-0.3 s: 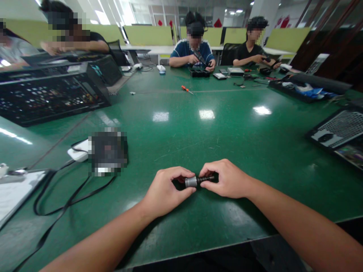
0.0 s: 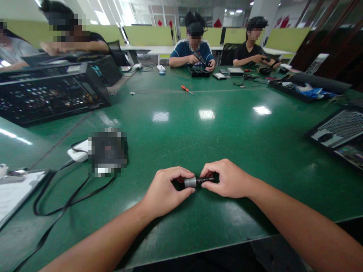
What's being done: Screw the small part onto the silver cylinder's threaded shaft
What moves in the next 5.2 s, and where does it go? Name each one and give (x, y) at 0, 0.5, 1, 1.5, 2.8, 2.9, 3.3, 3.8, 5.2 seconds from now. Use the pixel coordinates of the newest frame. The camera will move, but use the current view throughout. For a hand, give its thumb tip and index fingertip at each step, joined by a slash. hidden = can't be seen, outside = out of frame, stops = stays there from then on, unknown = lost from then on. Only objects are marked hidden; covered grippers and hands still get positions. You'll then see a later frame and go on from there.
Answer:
silver cylinder with threaded shaft: (191, 182) (190, 181) (189, 180) (188, 180) (187, 180) (187, 180) (187, 179) (181, 134) (192, 130)
small black coil spring: (204, 180) (205, 179) (207, 178) (209, 177) (215, 175) (215, 175) (217, 174) (226, 125) (199, 128)
left hand: (193, 189)/(195, 182) (192, 188)/(194, 182) (191, 187)/(193, 181) (191, 186)/(192, 180) (190, 185)/(191, 180) (190, 185)/(191, 179) (190, 184)/(191, 179) (186, 140)/(183, 133) (196, 133)/(194, 126)
right hand: (204, 185)/(202, 183) (206, 185)/(204, 182) (207, 183)/(206, 181) (210, 182)/(208, 180) (214, 181)/(212, 178) (214, 180)/(212, 178) (216, 181)/(214, 178) (221, 124)/(224, 121) (217, 113)/(217, 115)

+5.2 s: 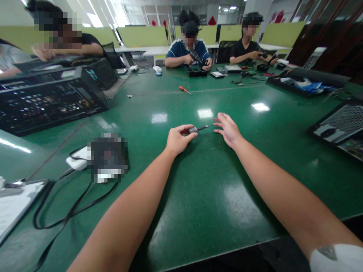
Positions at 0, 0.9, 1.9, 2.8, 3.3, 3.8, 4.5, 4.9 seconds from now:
silver cylinder with threaded shaft: (193, 131) (197, 190) (197, 189) (196, 189) stops
small black coil spring: (200, 128) (209, 185) (211, 185) (214, 183) (216, 182) (218, 181) (221, 180) (222, 180)
left hand: (197, 134)/(195, 127) (201, 195)/(201, 188) (201, 195)/(201, 188) (200, 194)/(199, 187) stops
right hand: (217, 113)/(217, 114) (209, 198)/(206, 185) (212, 191)/(211, 187) (216, 189)/(215, 186) (217, 188)/(216, 185) (219, 187)/(218, 184) (222, 186)/(222, 183) (223, 186)/(222, 183)

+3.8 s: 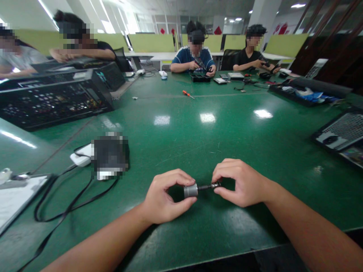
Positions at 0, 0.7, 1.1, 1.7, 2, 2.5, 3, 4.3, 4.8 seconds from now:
silver cylinder with threaded shaft: (191, 191) (191, 191) (191, 191) (189, 188) (180, 126) (182, 118) (186, 119) (193, 194) (195, 197)
small black coil spring: (216, 185) (219, 184) (220, 184) (221, 170) (213, 131) (200, 117) (198, 119) (206, 191) (208, 194)
left hand: (194, 198)/(194, 190) (194, 198)/(194, 190) (195, 198)/(194, 190) (193, 195)/(192, 186) (184, 131)/(182, 124) (186, 122)/(184, 116) (188, 124)/(188, 117) (199, 203)/(192, 194) (200, 207)/(194, 196)
right hand: (216, 191)/(215, 188) (220, 190)/(219, 187) (220, 190)/(220, 187) (219, 177)/(217, 175) (209, 132)/(210, 129) (200, 118)/(200, 115) (197, 117)/(198, 116) (207, 204)/(202, 188) (208, 202)/(207, 197)

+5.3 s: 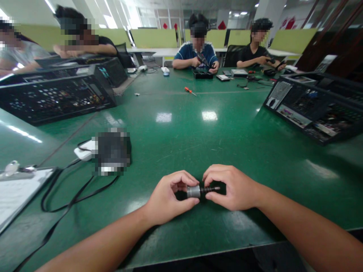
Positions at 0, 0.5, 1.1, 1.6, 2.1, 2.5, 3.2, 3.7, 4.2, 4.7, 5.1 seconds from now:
silver cylinder with threaded shaft: (193, 192) (192, 191) (192, 191) (190, 189) (190, 188) stops
small black coil spring: (208, 190) (207, 189) (207, 188) (207, 187) (208, 187) (209, 186) (210, 186) (213, 186) (215, 185) (218, 184) (219, 183)
right hand: (208, 197)/(207, 193) (208, 196)/(208, 192) (209, 195)/(209, 191) (209, 194)/(209, 190) (210, 193)/(209, 190) (211, 192)/(211, 189) (212, 192)/(212, 188) (215, 192)/(214, 189) (217, 190)/(216, 187) (219, 190)/(218, 187) (220, 189)/(220, 186)

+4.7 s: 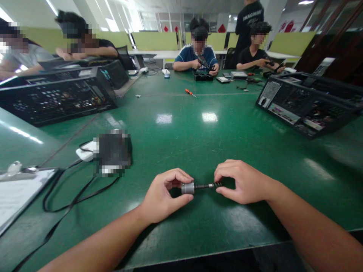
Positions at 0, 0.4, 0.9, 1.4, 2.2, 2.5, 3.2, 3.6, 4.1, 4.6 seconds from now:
silver cylinder with threaded shaft: (188, 189) (187, 188) (185, 180) (180, 113) (186, 116) (189, 116) (195, 174) (193, 178) (195, 180) (195, 181)
small black coil spring: (218, 184) (219, 184) (226, 165) (212, 116) (194, 115) (195, 115) (206, 172) (205, 175) (206, 178) (207, 179)
left hand: (193, 197)/(189, 188) (193, 197)/(188, 188) (190, 188)/(184, 177) (185, 111)/(184, 111) (190, 115)/(189, 112) (193, 120)/(189, 114) (200, 183)/(194, 177) (197, 186)/(192, 179) (200, 187)/(194, 181) (201, 188)/(195, 182)
right hand: (219, 191)/(218, 188) (220, 189)/(219, 186) (224, 160)/(233, 176) (213, 112)/(214, 111) (195, 113)/(196, 111) (193, 109)/(196, 109) (212, 178)/(205, 161) (208, 184)/(204, 172) (207, 185)/(205, 179) (206, 184)/(204, 181)

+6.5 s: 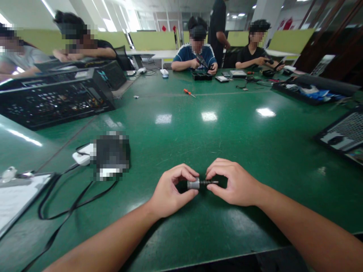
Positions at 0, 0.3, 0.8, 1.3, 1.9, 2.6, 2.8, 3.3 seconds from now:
small black coil spring: (208, 182) (208, 182) (210, 183) (212, 183) (214, 181) (218, 180) (218, 180) (221, 179)
right hand: (210, 187)/(209, 185) (211, 187)/(210, 185) (213, 188)/(211, 185) (214, 187)/(213, 185) (216, 186)/(215, 184) (218, 185)/(218, 183) (219, 185)/(218, 183) (221, 185)/(220, 183)

